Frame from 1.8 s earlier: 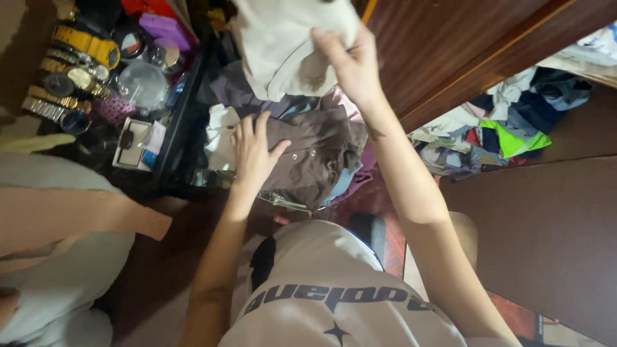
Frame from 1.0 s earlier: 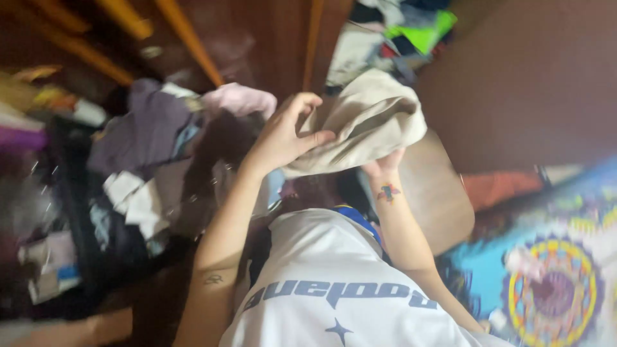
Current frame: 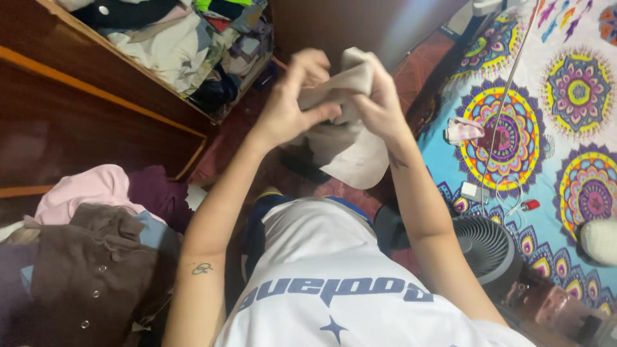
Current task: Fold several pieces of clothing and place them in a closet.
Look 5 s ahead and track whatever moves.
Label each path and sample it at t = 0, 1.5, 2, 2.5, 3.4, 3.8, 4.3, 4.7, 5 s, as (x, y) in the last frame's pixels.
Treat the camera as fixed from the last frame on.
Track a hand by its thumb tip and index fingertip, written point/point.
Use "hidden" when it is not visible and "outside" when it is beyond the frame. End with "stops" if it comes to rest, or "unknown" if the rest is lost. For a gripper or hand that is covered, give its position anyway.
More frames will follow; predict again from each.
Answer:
cream ribbed top: (337, 106) (295, 13) (255, 78) (397, 134) (324, 121) (317, 131) (340, 91) (372, 73) (350, 113)
left hand: (339, 109)/(325, 65) outside (217, 20)/(252, 36) (307, 187)/(326, 184) (323, 150)/(330, 150) (318, 97)/(345, 109) (303, 38)/(307, 26) (290, 40)/(291, 37) (258, 120)/(263, 121)
right hand: (353, 95)/(343, 72) (327, 107)/(326, 97) (342, 130)/(318, 117) (467, 135)/(471, 110) (345, 174)/(330, 143) (326, 162)/(325, 149) (384, 140)/(390, 129) (449, 128)/(460, 117) (399, 171)/(404, 161)

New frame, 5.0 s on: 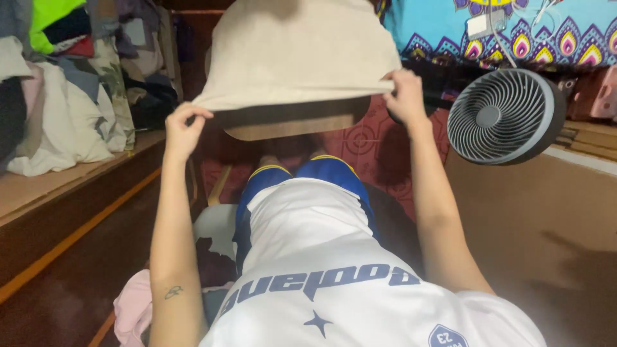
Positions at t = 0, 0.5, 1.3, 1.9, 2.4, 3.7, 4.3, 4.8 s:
cream ribbed top: (297, 56) (301, 93) (311, 99) (303, 106) (307, 93) (312, 107) (311, 100) (313, 105)
left hand: (203, 117)/(208, 115) (230, 152)/(236, 141) (258, 143)/(249, 138) (257, 146)/(247, 141) (251, 127)/(236, 121) (245, 144)/(239, 138) (259, 121)/(244, 120) (252, 114)/(249, 108)
right hand: (385, 94)/(386, 81) (371, 138)/(372, 128) (375, 130)/(377, 122) (364, 141)/(365, 134) (369, 117)/(378, 103) (378, 129)/(381, 120) (374, 127)/(383, 117) (383, 122)/(387, 116)

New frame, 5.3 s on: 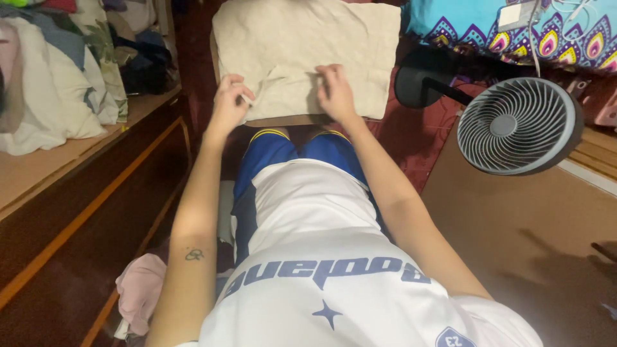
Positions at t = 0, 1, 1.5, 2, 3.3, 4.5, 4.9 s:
cream ribbed top: (304, 60) (292, 87) (297, 86) (290, 95) (296, 96) (301, 89) (299, 86)
left hand: (242, 100)/(250, 94) (226, 53)/(208, 49) (217, 41)/(213, 34) (204, 104)/(196, 96) (233, 92)/(224, 92) (232, 78)/(222, 55) (303, 94)/(300, 67)
right hand: (323, 88)/(317, 67) (361, 58)/(363, 39) (375, 53)/(381, 40) (373, 84)/(372, 77) (275, 90)/(282, 85) (371, 79)/(387, 86) (367, 77)/(379, 85)

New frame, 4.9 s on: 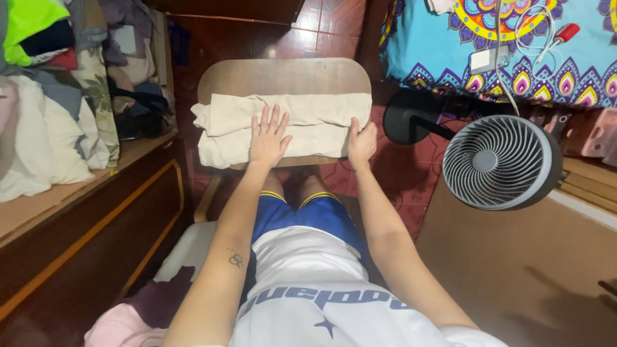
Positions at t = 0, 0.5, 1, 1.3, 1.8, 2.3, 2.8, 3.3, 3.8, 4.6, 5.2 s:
cream ribbed top: (287, 128) (295, 129) (256, 131) (258, 137) (229, 158) (90, 210) outside hidden outside outside outside
left hand: (291, 136)/(287, 111) (305, 143)/(301, 118) (219, 123)/(230, 117) (232, 135)/(224, 126) (219, 147)/(243, 137) (148, 199)/(143, 172) outside outside outside outside outside
right hand: (354, 119)/(367, 125) (359, 112)/(365, 115) (228, 156)/(233, 138) (286, 128)/(303, 117) (241, 198)/(228, 173) (73, 291)/(44, 264) outside unknown

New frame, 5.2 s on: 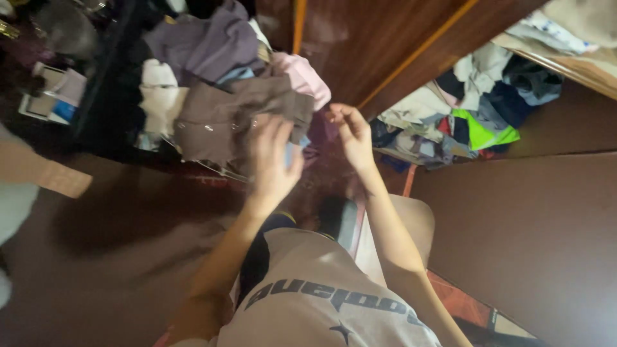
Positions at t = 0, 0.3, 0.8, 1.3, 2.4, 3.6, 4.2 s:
brown buttoned shirt: (236, 120) (236, 120) (286, 114) (318, 111) (323, 77) (285, 85) (289, 87)
light blue garment: (294, 149) (294, 149) (294, 149) (242, 123) (284, 107) (230, 90) (251, 78)
white ribbed garment: (159, 94) (159, 94) (159, 94) (159, 94) (176, 110) (189, 121) (189, 121)
mustard yellow top: hidden hidden hidden hidden hidden (156, 61) (183, 68)
left hand: (297, 145)/(287, 122) (214, 127)/(180, 108) (174, 133)/(163, 115) (236, 153)/(225, 147) (219, 118)/(206, 113) (176, 72)/(165, 58) (190, 84)/(176, 82)
right hand: (338, 117)/(334, 108) (266, 145)/(263, 119) (293, 130)/(291, 121) (340, 113)/(327, 103) (301, 101)/(312, 83) (250, 118)/(266, 72) (258, 109)/(282, 66)

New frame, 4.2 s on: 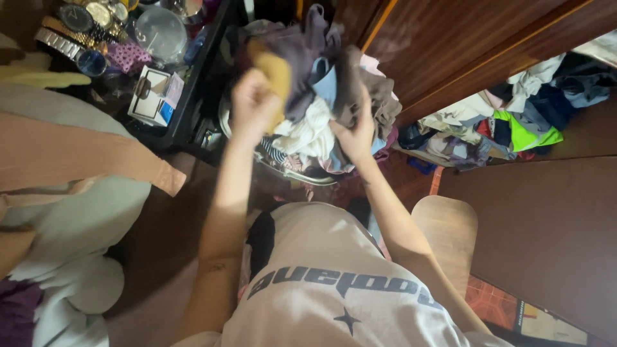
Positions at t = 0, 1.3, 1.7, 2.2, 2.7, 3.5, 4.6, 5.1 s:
brown buttoned shirt: (366, 101) (486, 297) stops
light blue garment: (328, 92) hidden (452, 296) stops
mustard yellow top: (272, 82) (446, 222) (487, 304) (485, 305) (455, 287) (453, 288) (502, 305) (524, 316)
left hand: (276, 97)/(265, 95) (432, 201)/(439, 181) (477, 320)/(484, 298) (483, 278)/(482, 273) (445, 282)/(460, 270) (451, 309)/(446, 303) (484, 269)/(481, 262) (510, 283)/(518, 280)
right hand: (331, 121)/(362, 82) (455, 243)/(456, 227) (486, 308)/(479, 292) (507, 328)/(501, 315) (471, 329)/(473, 324) (438, 316)/(451, 320) outside (560, 346)/outside

